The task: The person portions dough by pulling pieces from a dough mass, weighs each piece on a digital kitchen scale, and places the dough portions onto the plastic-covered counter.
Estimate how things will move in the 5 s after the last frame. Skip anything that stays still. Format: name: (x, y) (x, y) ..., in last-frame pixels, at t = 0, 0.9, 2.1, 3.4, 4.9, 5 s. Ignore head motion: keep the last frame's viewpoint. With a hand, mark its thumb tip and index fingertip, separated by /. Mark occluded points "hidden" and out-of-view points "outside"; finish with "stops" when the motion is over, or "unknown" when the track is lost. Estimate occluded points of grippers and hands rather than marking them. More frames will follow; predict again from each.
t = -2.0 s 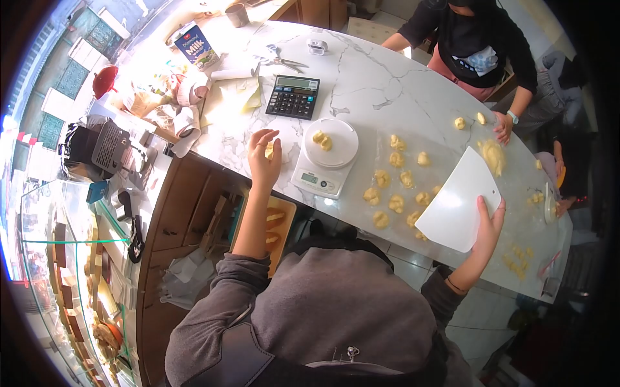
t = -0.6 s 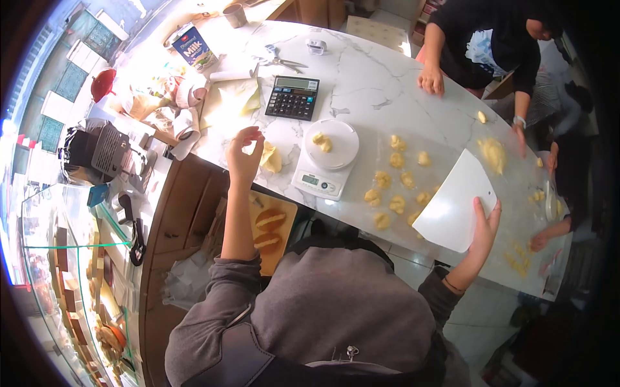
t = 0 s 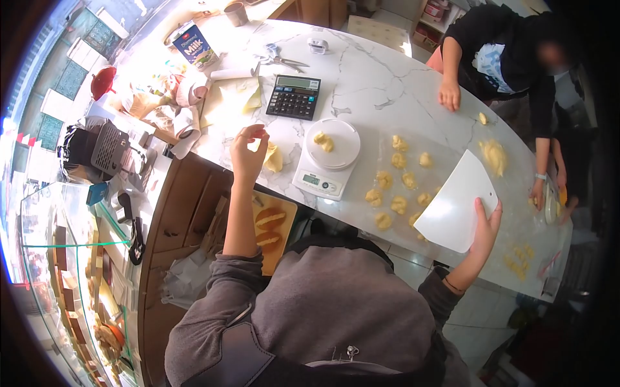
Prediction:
white plastic dough scraper: (458, 204) hidden (277, 189) (283, 190) (460, 222) (460, 223)
left hand: (265, 135)/(262, 127) (258, 144)/(256, 137) (259, 178)/(258, 175) (250, 167)/(247, 166) (264, 169)/(256, 157) (266, 170)/(258, 156)

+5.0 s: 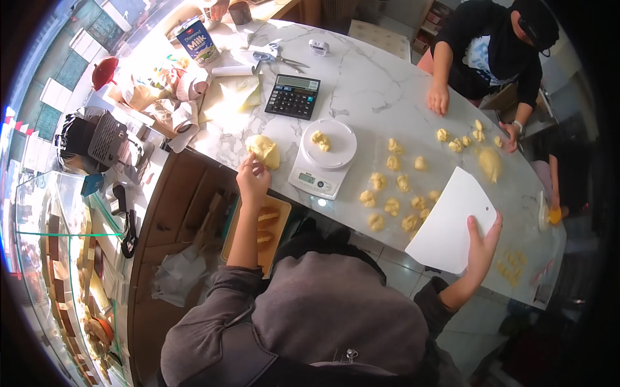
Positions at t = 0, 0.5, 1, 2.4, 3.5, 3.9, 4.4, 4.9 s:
white plastic dough scraper: (453, 225) (453, 234) (453, 238) (503, 278) (466, 279) (410, 194) (263, 151) (250, 149)
small yellow dough portion: (321, 140) (321, 140) (321, 140) (455, 267) (467, 247) hidden hidden hidden
large yellow dough lump: (263, 150) (263, 150) (263, 150) (263, 150) (263, 150) (263, 150) (248, 151) (238, 148)
left hand: (263, 166)/(255, 153) (258, 159)/(255, 154) (264, 151)/(258, 135) (461, 270)/(468, 255) (378, 245)/(381, 240) (252, 152)/(254, 133) (244, 163)/(243, 143) (247, 160)/(237, 138)

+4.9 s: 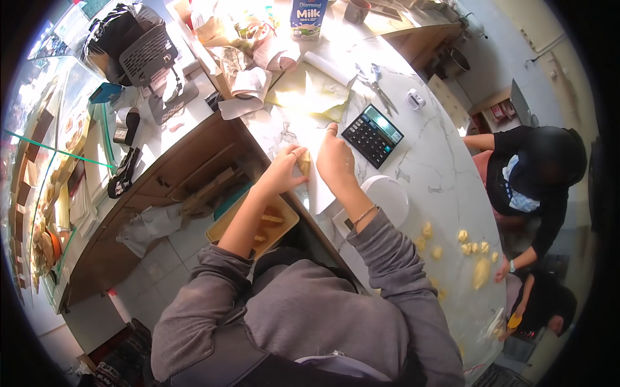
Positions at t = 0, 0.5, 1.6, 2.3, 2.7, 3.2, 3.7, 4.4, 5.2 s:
white plastic dough scraper: (319, 174) (375, 175) (374, 205) (319, 214) (341, 166) (469, 286) (450, 285) (424, 264) (326, 225)
small yellow dough portion: hidden (321, 169) hidden (391, 205) stops
large yellow dough lump: (304, 163) (325, 182) stops
left hand: (305, 178)/(306, 150) (325, 183)/(320, 170) (305, 167)/(308, 162) (304, 175)/(305, 161) (309, 180)/(306, 174) (401, 206)/(404, 200) (378, 197)/(378, 187) (341, 191)/(339, 181) (308, 200)/(307, 195)
right hand: (325, 147)/(338, 126) (396, 157)/(412, 144) (392, 190)/(411, 174) (310, 164)/(321, 146) (358, 146)/(378, 129) (493, 292)/(504, 284) (475, 291)/(486, 281) (447, 262)/(461, 249) (331, 206)/(340, 183)

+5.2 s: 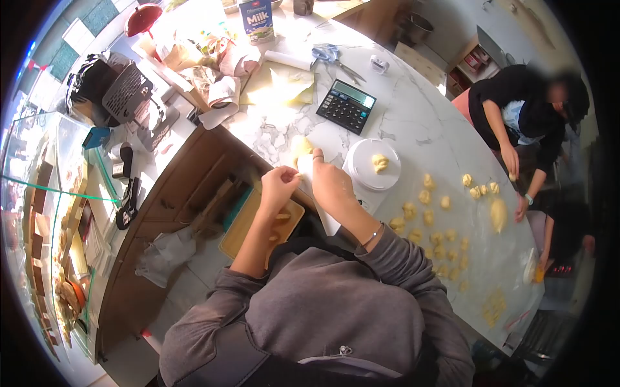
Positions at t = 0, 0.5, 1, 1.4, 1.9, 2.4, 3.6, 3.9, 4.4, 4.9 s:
white plastic dough scraper: (320, 193) (347, 195) (465, 241) (469, 254) (475, 260) (474, 276) (451, 257) (445, 211) (406, 173) (400, 167)
left hand: (298, 177)/(296, 174) (295, 150)/(293, 142) (387, 168)/(386, 164) (344, 151)/(346, 139) (309, 176)/(301, 164) (312, 176)/(306, 174) (361, 173)/(364, 161) (376, 171)/(380, 158) (383, 161)/(385, 155) (381, 157)/(378, 155)
right hand: (319, 174)/(322, 151) (352, 173)/(363, 150) (489, 236)/(504, 224) (495, 249)/(506, 238) (501, 258)/(510, 247) (497, 275)/(506, 266) (476, 251)/(486, 238) (466, 200)/(475, 186) (422, 156)/(432, 145) (417, 154)/(429, 147)

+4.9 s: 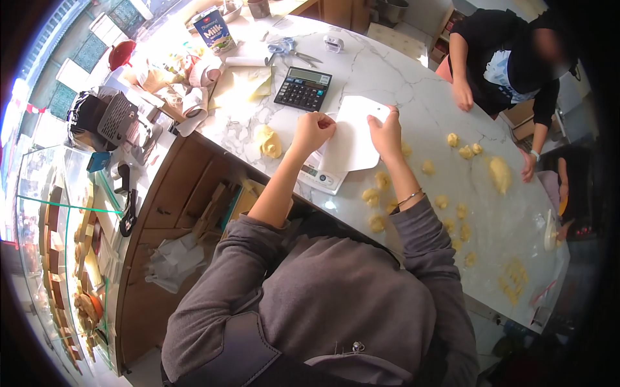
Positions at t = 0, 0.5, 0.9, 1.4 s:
white plastic dough scraper: (356, 134) (360, 131) (422, 134) (454, 182)
left hand: (334, 127)/(332, 126) (304, 124)/(302, 121) (266, 142)/(266, 140) (274, 146)/(270, 143)
right hand: (371, 115)/(385, 107) (384, 115)/(399, 109) (453, 123)/(460, 116) (485, 177)/(490, 167)

